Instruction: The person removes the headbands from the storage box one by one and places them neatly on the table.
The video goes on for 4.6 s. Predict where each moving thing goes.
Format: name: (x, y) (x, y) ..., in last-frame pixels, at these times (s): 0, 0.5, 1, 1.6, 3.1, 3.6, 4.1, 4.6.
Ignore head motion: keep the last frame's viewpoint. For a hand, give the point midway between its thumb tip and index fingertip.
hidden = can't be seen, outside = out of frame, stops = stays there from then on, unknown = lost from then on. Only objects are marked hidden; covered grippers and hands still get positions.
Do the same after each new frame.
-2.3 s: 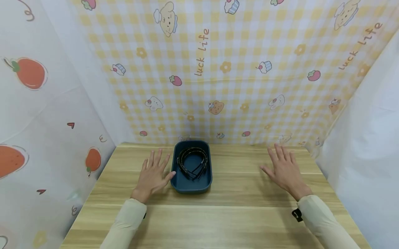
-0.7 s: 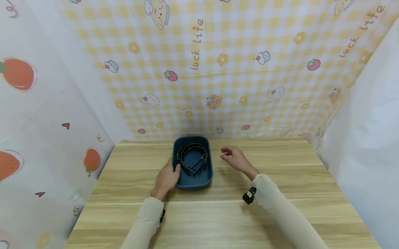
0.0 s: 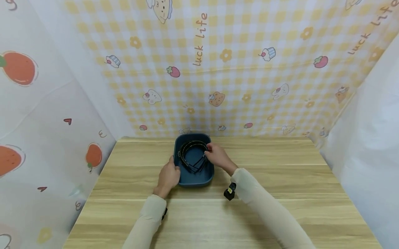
thin black headband: (193, 154) (193, 154) (192, 155) (192, 155) (200, 144) (203, 144) (215, 146) (225, 146)
right hand: (203, 149) (196, 150) (197, 151) (199, 153) (211, 142) (214, 143) (226, 142) (236, 143)

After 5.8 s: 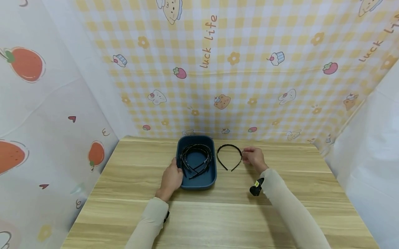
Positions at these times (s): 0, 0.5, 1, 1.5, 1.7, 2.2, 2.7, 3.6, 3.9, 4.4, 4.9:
black toothed headband: hidden hidden hidden hidden hidden (196, 158) (195, 154) (197, 147) (205, 143) (222, 144) (236, 147)
right hand: (242, 152) (230, 147) (211, 144) (199, 147) (198, 150) (197, 154) (204, 148) (208, 148) (216, 145) (233, 146) (247, 150)

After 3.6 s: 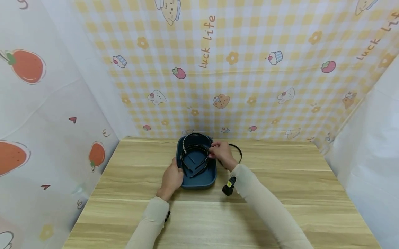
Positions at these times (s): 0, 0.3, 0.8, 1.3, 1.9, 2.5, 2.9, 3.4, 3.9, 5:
black toothed headband: (197, 147) (205, 143) (222, 143) (236, 147) (247, 152) (250, 153) (253, 153) stops
right hand: (208, 147) (216, 145) (233, 146) (247, 149) (257, 154) (261, 153) (264, 154) (266, 156) (266, 155) (245, 147)

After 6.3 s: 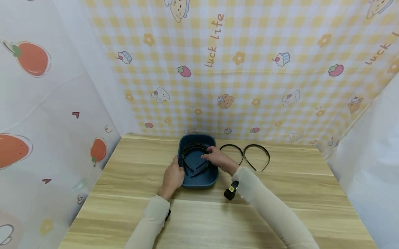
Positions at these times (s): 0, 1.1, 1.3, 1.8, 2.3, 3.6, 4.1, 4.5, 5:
black headband with gold accents: (196, 157) (195, 156) (195, 156) (195, 155) (200, 149) (235, 144) (253, 146) (263, 150) (275, 154)
right hand: (202, 153) (202, 150) (202, 150) (203, 151) (210, 145) (247, 143) (263, 146) (276, 149) (288, 153)

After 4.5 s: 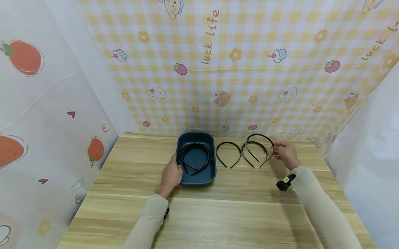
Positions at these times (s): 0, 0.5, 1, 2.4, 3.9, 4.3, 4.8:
black headband with gold accents: (260, 147) (272, 151) (280, 153) (281, 157) stops
right hand: (273, 146) (285, 150) (293, 153) (296, 154) (225, 143) (211, 143) (198, 145)

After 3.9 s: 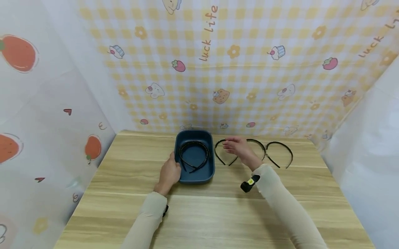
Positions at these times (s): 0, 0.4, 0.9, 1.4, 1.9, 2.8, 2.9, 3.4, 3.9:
right hand: (224, 140) (209, 141) (197, 143) (194, 145) (193, 147) (195, 145) (196, 144) (199, 142) (200, 147)

